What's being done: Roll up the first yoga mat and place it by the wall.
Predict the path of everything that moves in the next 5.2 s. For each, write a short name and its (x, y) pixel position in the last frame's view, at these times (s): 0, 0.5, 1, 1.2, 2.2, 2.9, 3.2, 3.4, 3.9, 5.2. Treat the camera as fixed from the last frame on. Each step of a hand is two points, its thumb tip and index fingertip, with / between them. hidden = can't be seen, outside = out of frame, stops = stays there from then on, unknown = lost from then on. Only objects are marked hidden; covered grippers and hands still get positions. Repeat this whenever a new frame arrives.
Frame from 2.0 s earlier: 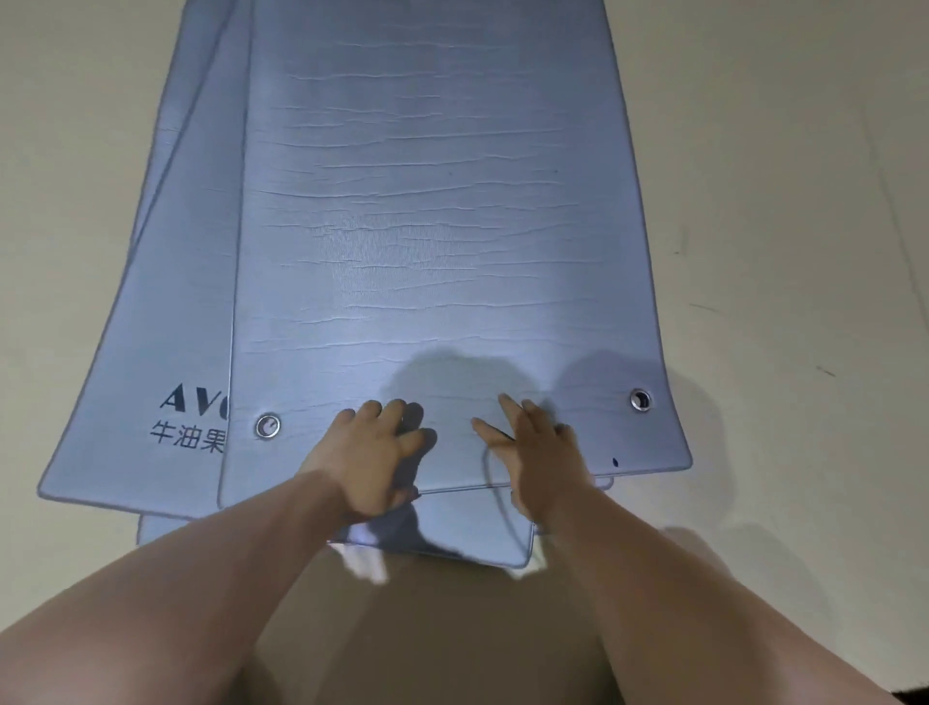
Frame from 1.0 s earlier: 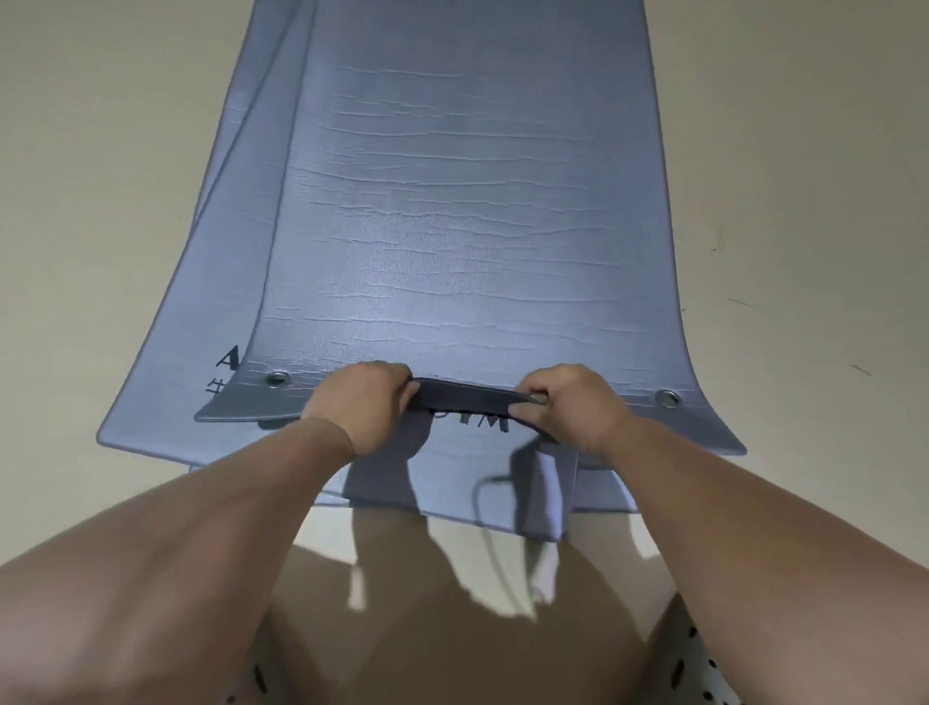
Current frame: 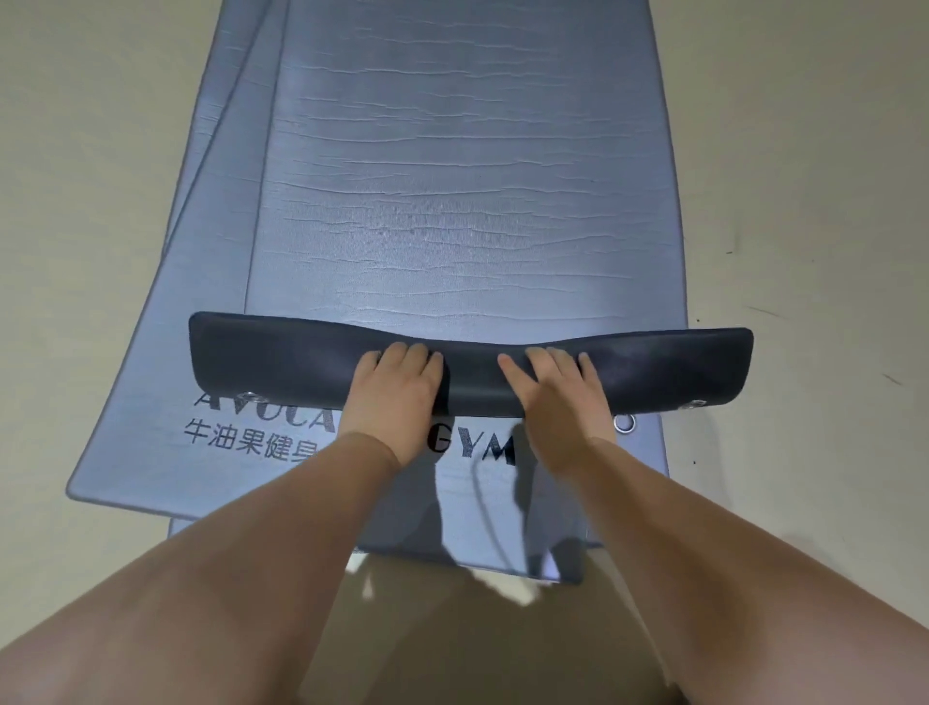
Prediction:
blue-grey yoga mat with black underside: (472, 196) (467, 189) (465, 220) (464, 223) (462, 244) (459, 225) (459, 221) (463, 219) (466, 205) (475, 191)
left hand: (411, 396)/(431, 354) (411, 428)/(424, 413) (409, 452)/(432, 432) (416, 419)/(429, 396) (436, 486)/(434, 400) (468, 438)/(443, 314) (468, 412)/(442, 290) (468, 424)/(442, 302) (476, 359)/(449, 229) (474, 335)/(449, 194)
right hand: (541, 411)/(507, 343) (534, 422)/(504, 417) (518, 448)/(506, 406) (518, 416)/(513, 384) (521, 421)/(501, 401) (494, 456)/(523, 362) (489, 427)/(519, 302) (487, 386)/(519, 261) (532, 329)/(503, 238) (492, 317)/(531, 181)

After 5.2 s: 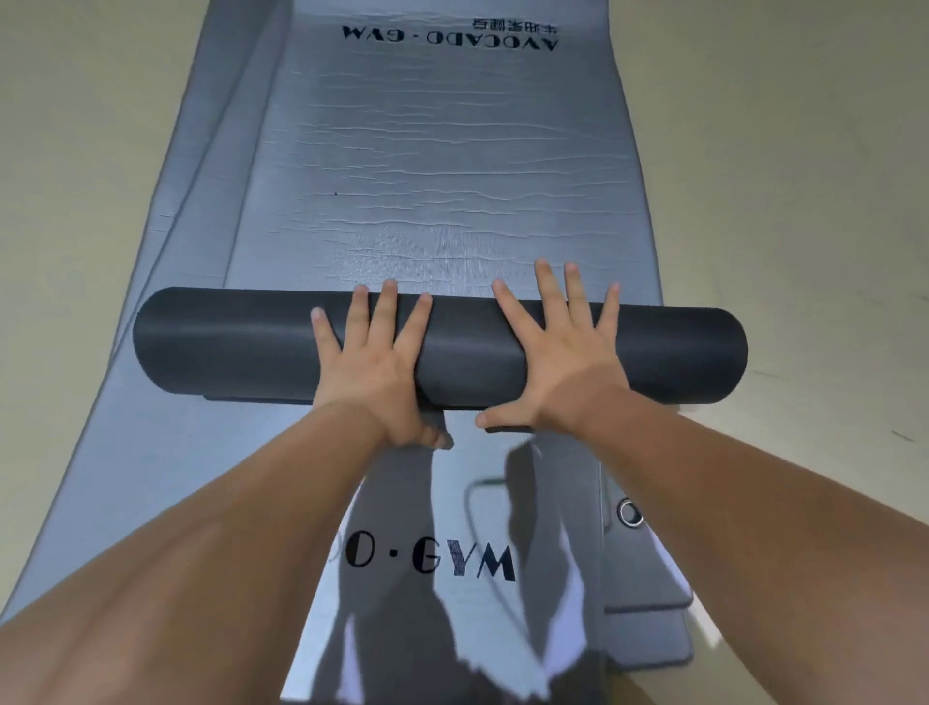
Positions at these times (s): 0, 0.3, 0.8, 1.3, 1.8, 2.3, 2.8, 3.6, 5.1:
blue-grey yoga mat with black underside: (447, 276) (447, 264) (445, 361) (444, 414) (440, 376) (443, 317) (449, 328) (454, 418) (467, 304)
left hand: (457, 436)/(418, 288) (420, 387)/(419, 258) (415, 502)/(403, 395) (453, 583)/(402, 426) (459, 488)/(400, 368) (470, 428)/(420, 268) (394, 384)/(428, 298) (445, 500)/(445, 359) (466, 378)/(468, 266)
right hand: (476, 417)/(504, 270) (522, 375)/(486, 268) (526, 477)/(468, 381) (491, 564)/(486, 412) (463, 455)/(494, 360) (493, 434)/(521, 294) (525, 400)/(512, 299) (492, 555)/(530, 402) (527, 371)/(512, 261)

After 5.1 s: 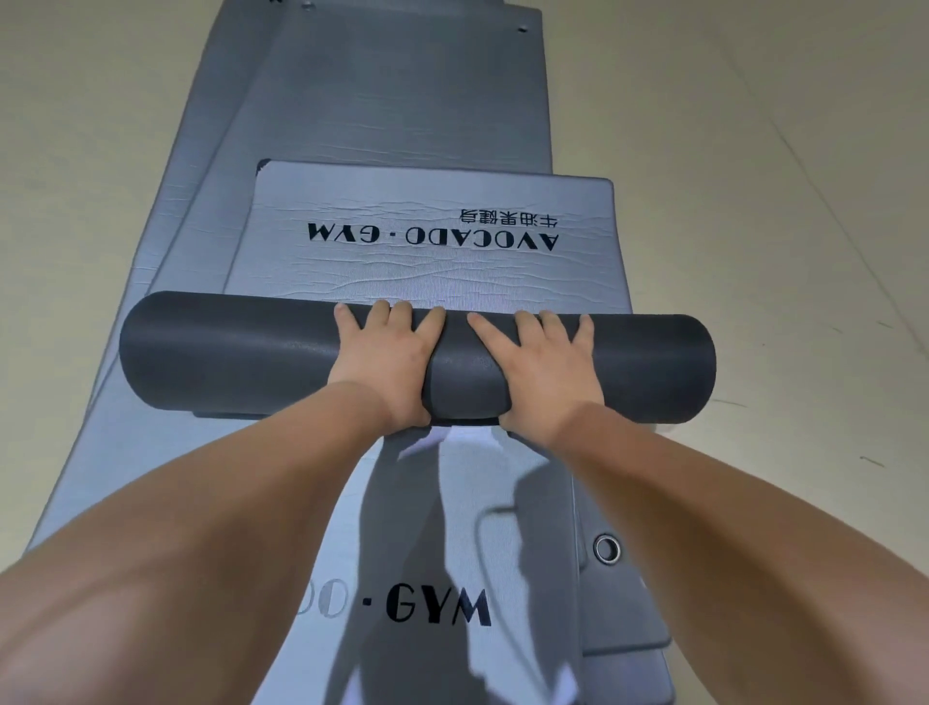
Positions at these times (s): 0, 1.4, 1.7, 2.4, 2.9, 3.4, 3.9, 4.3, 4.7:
blue-grey yoga mat with black underside: (436, 349) (395, 445) (396, 407) (401, 337) (400, 350) (373, 500) (394, 462) (386, 456) (381, 484)
left hand: (437, 421)/(436, 312) (435, 538)/(389, 374) (407, 563)/(380, 401) (404, 418)/(394, 274) (380, 404)/(393, 302) (286, 551)/(354, 435) (334, 500)/(359, 440) (367, 486)/(372, 429) (358, 483)/(284, 432)
right hand: (497, 412)/(476, 306) (437, 482)/(471, 400) (425, 462)/(467, 365) (469, 406)/(447, 270) (467, 405)/(445, 290) (377, 592)/(406, 445) (414, 459)/(433, 370) (393, 498)/(410, 362) (351, 514)/(412, 389)

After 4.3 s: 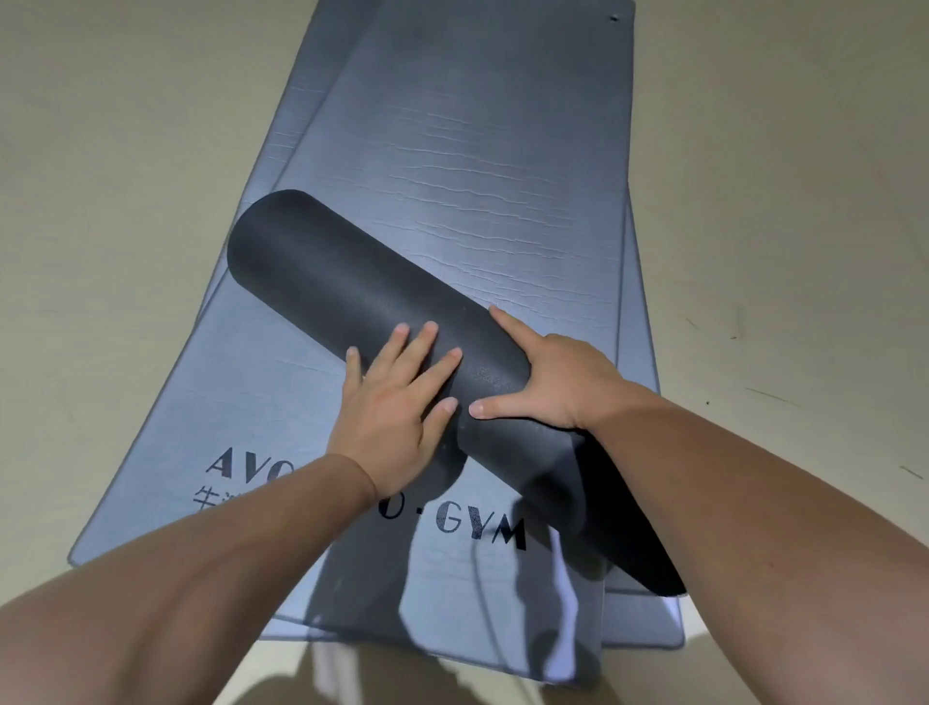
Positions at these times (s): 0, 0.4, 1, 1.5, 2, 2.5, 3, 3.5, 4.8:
blue-grey yoga mat with black underside: (464, 378) (457, 400) (476, 402) (483, 317) hidden hidden hidden hidden outside
left hand: (448, 398)/(453, 355) (440, 394)/(378, 346) (471, 396)/(416, 325) (476, 299)/(411, 195) unknown
right hand: (469, 411)/(492, 302) (435, 416)/(492, 325) (460, 403)/(502, 322) (485, 311)/(535, 219) unknown

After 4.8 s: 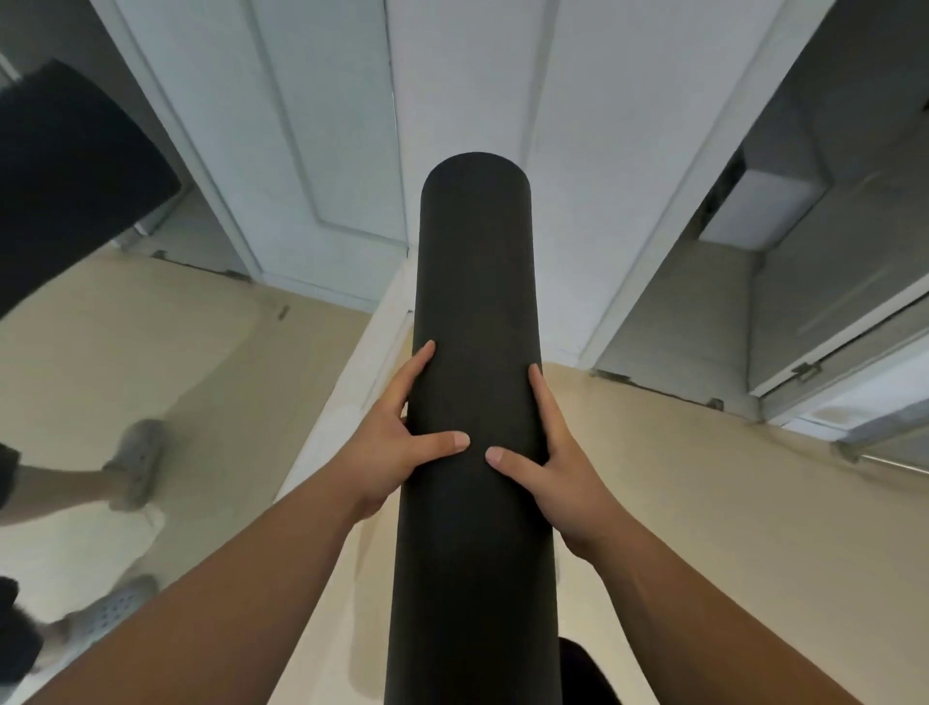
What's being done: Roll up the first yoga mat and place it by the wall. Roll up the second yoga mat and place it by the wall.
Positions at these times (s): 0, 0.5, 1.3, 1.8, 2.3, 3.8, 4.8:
blue-grey yoga mat with black underside: (476, 436) (461, 330) (421, 396) (415, 391) (406, 382) (469, 524) hidden
left hand: (470, 434)/(436, 342) (456, 340)/(441, 301) (415, 399)/(414, 372) (401, 390)/(406, 377) (400, 381)/(397, 370) (695, 636)/(711, 574) unknown
right hand: (484, 446)/(532, 363) (463, 343)/(485, 306) (414, 400)/(436, 375) (404, 399)/(428, 375) (402, 391)/(419, 365) outside unknown

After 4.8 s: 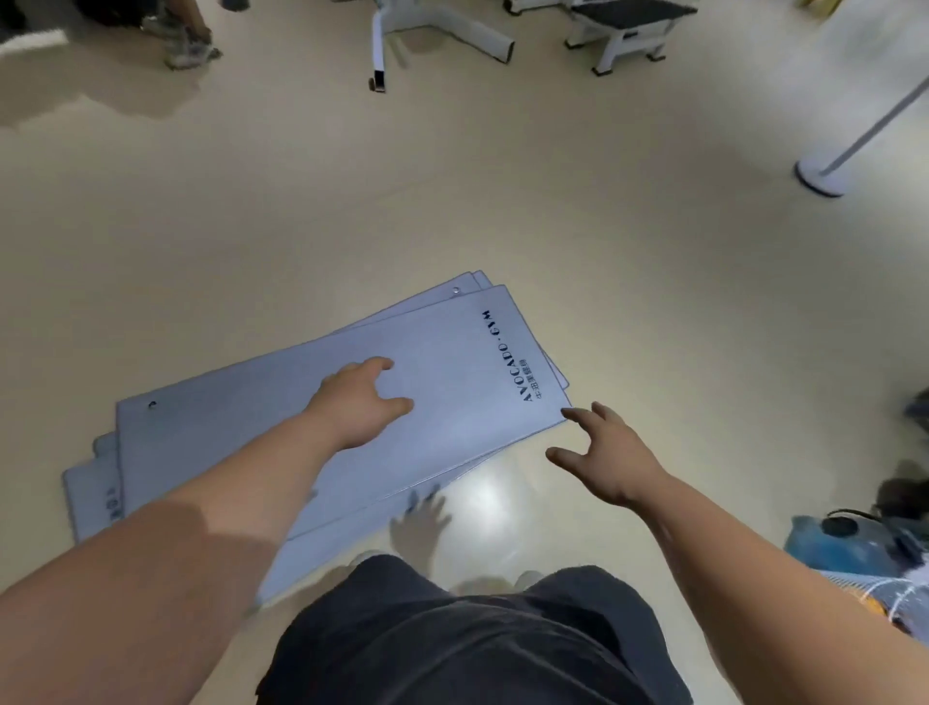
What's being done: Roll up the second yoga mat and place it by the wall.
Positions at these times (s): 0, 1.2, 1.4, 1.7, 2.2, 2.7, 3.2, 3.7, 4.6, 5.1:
blue-grey yoga mat with black underside: (341, 414) (341, 414) (341, 414) (341, 414) (341, 414) (341, 414) (414, 405) (388, 415) stops
left hand: (410, 398)/(388, 360) (516, 268)/(484, 282) (551, 254)/(526, 277) (575, 277)/(558, 303) (536, 343)/(524, 361) (537, 353)/(520, 369) (546, 354)/(526, 365) (508, 365)/(509, 374) (526, 364)/(508, 372) (518, 365)/(512, 367)
right hand: (549, 450)/(564, 407) (552, 209)/(526, 205) (544, 203)/(518, 207) (553, 233)/(526, 240) (526, 322)/(507, 329) (527, 335)/(499, 345) (531, 329)/(511, 339) (502, 339)/(491, 345) (500, 332)/(490, 347) (506, 338)/(498, 345)

